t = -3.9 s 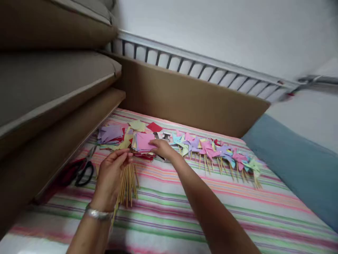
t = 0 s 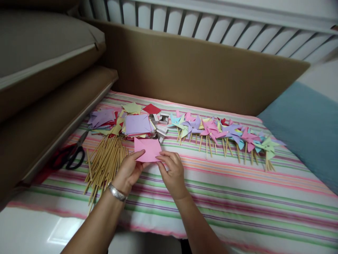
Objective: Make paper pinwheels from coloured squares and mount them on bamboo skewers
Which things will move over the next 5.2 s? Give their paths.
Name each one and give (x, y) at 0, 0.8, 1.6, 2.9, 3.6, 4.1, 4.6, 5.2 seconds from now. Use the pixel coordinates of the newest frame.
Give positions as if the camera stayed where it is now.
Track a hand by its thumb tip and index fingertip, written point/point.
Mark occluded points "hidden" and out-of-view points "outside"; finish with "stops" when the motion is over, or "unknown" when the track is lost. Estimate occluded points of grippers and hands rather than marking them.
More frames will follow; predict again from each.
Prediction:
pink paper square (pinwheel): (147, 150) (151, 150) (150, 149) (157, 156) (163, 165) (165, 162) (151, 156) (156, 160)
left hand: (147, 151)/(147, 146) (151, 151)/(149, 148) (153, 151)/(152, 149) (161, 161)/(159, 156) (164, 166)/(164, 161) (166, 164)/(166, 160) (151, 154)/(150, 151) (157, 158)/(156, 155)
right hand: (160, 161)/(156, 158) (155, 165)/(151, 165) (158, 162)/(155, 162) (159, 159)/(161, 161) (166, 165)/(168, 147) (166, 162)/(167, 152) (170, 163)/(164, 158) (168, 168)/(163, 168)

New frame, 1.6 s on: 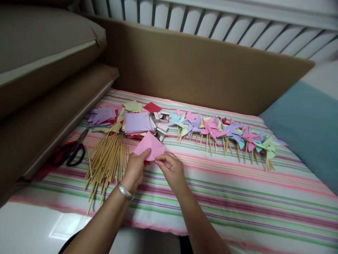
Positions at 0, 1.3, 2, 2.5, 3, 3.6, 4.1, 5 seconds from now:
pink paper square (pinwheel): (150, 147) (156, 154) (163, 163) (165, 160) (151, 154) (156, 158) (158, 158) (162, 159)
left hand: (153, 149)/(152, 147) (161, 159)/(159, 154) (164, 164)/(164, 159) (166, 162)/(166, 159) (151, 152)/(150, 149) (157, 156)/(156, 153) (160, 161)/(160, 159) (165, 162)/(164, 157)
right hand: (158, 160)/(155, 160) (159, 157)/(160, 159) (166, 163)/(168, 145) (166, 160)/(166, 150) (170, 161)/(164, 156) (168, 166)/(163, 166) (163, 164)/(162, 165) (166, 161)/(166, 165)

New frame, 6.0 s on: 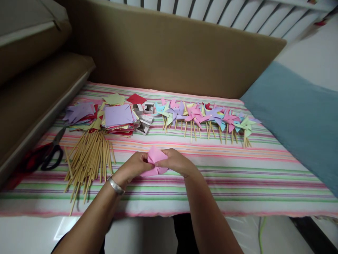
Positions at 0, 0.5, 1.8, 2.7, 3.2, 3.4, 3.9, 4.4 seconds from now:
pink paper square (pinwheel): (156, 162) (159, 150) (135, 144) (143, 149) (143, 150) (146, 154) (153, 163) (151, 152)
left hand: (156, 167)/(157, 168) (154, 151)/(156, 149) (135, 143)/(130, 145) (146, 149)/(145, 150) (145, 149)/(143, 150) (147, 154)/(146, 153) (153, 163)/(150, 161) (154, 151)/(154, 149)
right hand: (157, 165)/(155, 162) (160, 146)/(158, 144) (148, 154)/(143, 152) (147, 151)/(148, 153) (149, 150)/(148, 149) (155, 146)/(156, 136) (154, 161)/(147, 150) (154, 148)/(156, 137)

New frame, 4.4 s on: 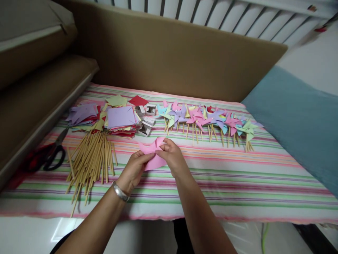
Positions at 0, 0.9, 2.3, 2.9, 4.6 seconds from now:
pink paper square (pinwheel): (154, 154) (135, 147) (144, 151) (143, 153) hidden
left hand: (157, 153)/(156, 151) (135, 146)/(130, 147) (148, 153)/(147, 151) (147, 153)/(146, 152) unknown
right hand: (156, 151)/(159, 139) (147, 155)/(143, 155) (149, 153)/(149, 154) (145, 154)/(150, 141) (140, 130)/(144, 127)

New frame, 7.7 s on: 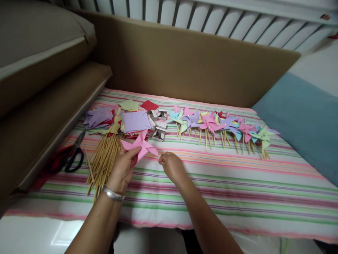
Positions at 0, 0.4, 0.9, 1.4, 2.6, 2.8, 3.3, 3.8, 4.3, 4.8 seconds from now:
pink paper square (pinwheel): (141, 146) (147, 150) (157, 153) (156, 153) (163, 157) (164, 158) (163, 158) (160, 156) (111, 134) (120, 138)
left hand: (143, 147)/(139, 146) (151, 149)/(147, 146) (161, 152)/(160, 148) (160, 153)/(159, 149) (165, 156)/(163, 155) (166, 158)/(164, 156) (166, 158)/(164, 156) (165, 157)/(164, 152) (116, 136)/(110, 136) (123, 139)/(122, 133)
right hand: (163, 161)/(159, 163) (167, 153)/(163, 154) (162, 155)/(160, 155) (161, 154)/(160, 155) (164, 157)/(166, 158) (165, 158)/(166, 158) (165, 158)/(167, 158) (164, 156)/(165, 144) (147, 156)/(144, 151) (130, 156)/(129, 154)

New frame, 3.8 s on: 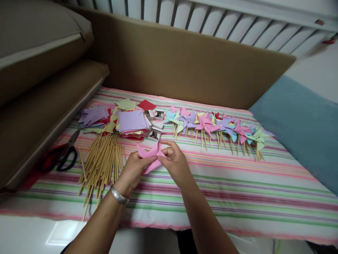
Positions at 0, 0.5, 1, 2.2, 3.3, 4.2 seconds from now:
pink paper square (pinwheel): (154, 156) (105, 133) (114, 137) (175, 162) (167, 159) (168, 160)
bamboo skewer: hidden hidden hidden (185, 156) (177, 155) (175, 155)
left hand: (159, 157)/(158, 152) (109, 135)/(104, 135) (117, 139)/(116, 132) (169, 158)/(176, 158) (161, 156)/(167, 156) (164, 157)/(169, 157)
right hand: (158, 156)/(159, 144) (142, 156)/(139, 151) (125, 156)/(124, 153) (180, 153)/(179, 154) (172, 153)/(171, 154) (172, 155)/(170, 154)

